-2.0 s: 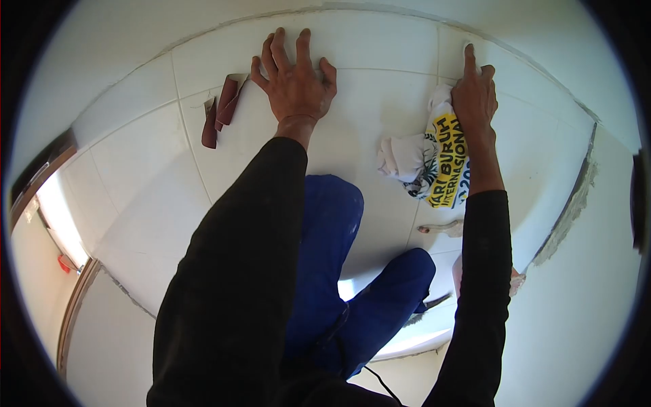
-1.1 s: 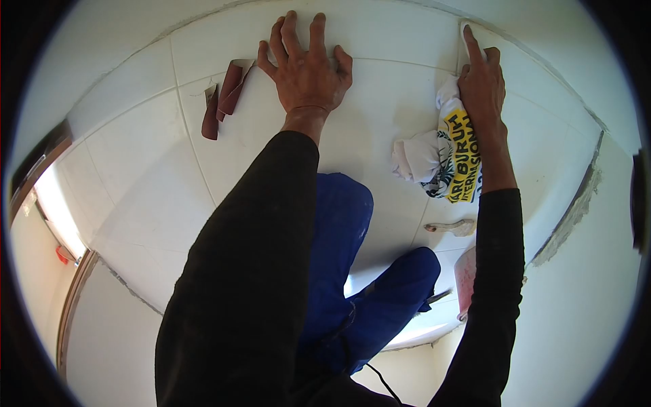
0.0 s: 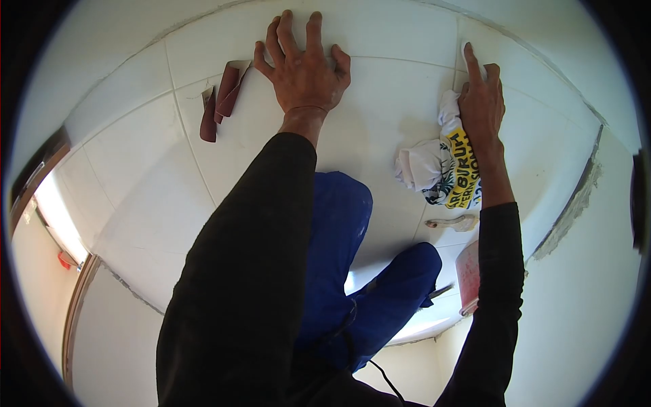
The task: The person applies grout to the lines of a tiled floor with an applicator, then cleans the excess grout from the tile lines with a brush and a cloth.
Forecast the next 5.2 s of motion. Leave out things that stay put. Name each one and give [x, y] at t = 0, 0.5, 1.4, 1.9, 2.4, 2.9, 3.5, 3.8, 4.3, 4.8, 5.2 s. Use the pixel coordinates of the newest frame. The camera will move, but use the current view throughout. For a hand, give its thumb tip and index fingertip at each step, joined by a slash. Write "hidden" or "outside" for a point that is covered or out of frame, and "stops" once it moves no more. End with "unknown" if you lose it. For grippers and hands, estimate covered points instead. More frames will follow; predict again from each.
white printed T-shirt rag: [448, 163] [454, 152] [447, 164] [445, 157] [436, 148] [437, 150] [439, 151] [432, 154] [462, 150] [459, 142] [458, 140]
right hand: [473, 83]/[466, 46] [474, 66]/[465, 29] [473, 83]/[468, 47] [470, 70]/[471, 36] [444, 69]/[452, 31] [447, 67]/[454, 32] [433, 69]/[445, 56] [431, 60]/[444, 37] [437, 50]/[449, 32] [446, 37]/[456, 23] [447, 37]/[458, 23]

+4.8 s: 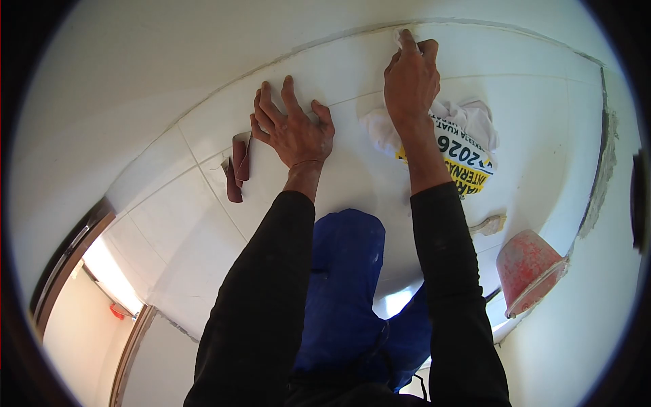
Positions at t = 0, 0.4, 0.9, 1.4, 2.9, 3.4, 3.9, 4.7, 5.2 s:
white printed T-shirt rag: [448, 151] [446, 149] [445, 149] [419, 161] stops
right hand: [400, 55]/[404, 36] [401, 54]/[406, 36] [401, 57]/[406, 41] [440, 91]/[431, 65] [444, 77]/[420, 37] [443, 77]/[416, 40] [447, 80]/[419, 40] [449, 76]/[417, 38] [449, 75]/[420, 36]

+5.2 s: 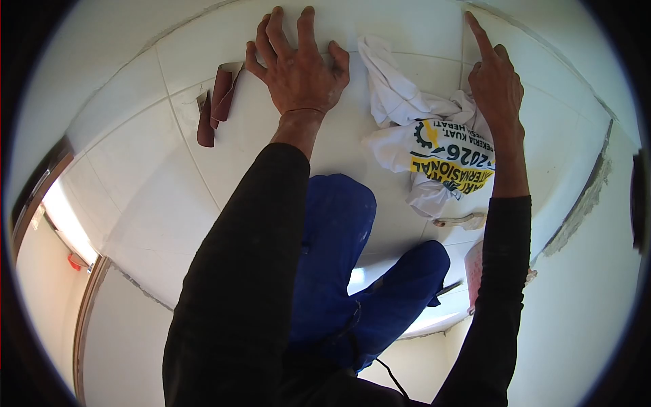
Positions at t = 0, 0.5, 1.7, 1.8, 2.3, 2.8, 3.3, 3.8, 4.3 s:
right hand: [486, 64]/[471, 17] [488, 65]/[477, 22] [497, 67]/[487, 42] [495, 70]/[485, 45] [485, 69]/[466, 38] [489, 73]/[474, 42] [487, 71]/[470, 41] [484, 86]/[468, 54] [483, 79]/[465, 47]

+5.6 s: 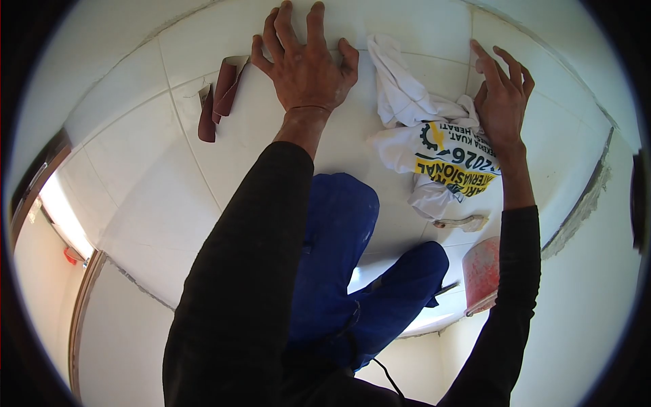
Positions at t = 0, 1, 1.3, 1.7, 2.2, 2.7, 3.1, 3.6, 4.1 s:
white printed T-shirt rag: [435, 140] [444, 150] [439, 189] [459, 229] [489, 202] [411, 158] [454, 348] [366, 310] [371, 358]
folded reddish-brown sandpaper: [218, 98] [218, 98] [218, 98] [218, 98] [218, 98] [225, 86] [235, 161] [221, 191] [370, 335]
left hand: [342, 42]/[324, 7] [347, 43]/[324, 5] [443, 162]/[440, 90] [481, 224]/[470, 215] [390, 138]/[384, 110] [239, 109]/[212, 87] [240, 187]/[226, 165] [263, 211]/[255, 198] [374, 361]/[376, 326]
right hand: [492, 78]/[474, 43] [429, 160]/[442, 141] [464, 201]/[467, 190] [460, 274]/[487, 245] [502, 208]/[523, 207] [410, 174]/[444, 146] [463, 376]/[470, 360] [399, 305]/[395, 297] [379, 372]/[372, 354]

